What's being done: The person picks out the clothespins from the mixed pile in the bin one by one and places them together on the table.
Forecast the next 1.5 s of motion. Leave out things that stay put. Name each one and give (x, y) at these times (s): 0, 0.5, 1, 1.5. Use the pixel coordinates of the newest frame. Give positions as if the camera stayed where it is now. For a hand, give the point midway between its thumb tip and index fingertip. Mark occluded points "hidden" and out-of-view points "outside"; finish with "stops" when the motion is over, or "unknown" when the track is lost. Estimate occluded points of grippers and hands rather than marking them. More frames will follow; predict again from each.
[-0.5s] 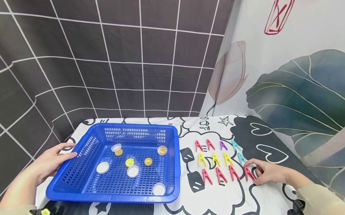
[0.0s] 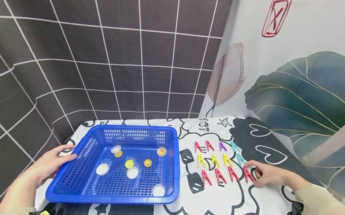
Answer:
right hand: (252, 177) (251, 167) (250, 162) (245, 159)

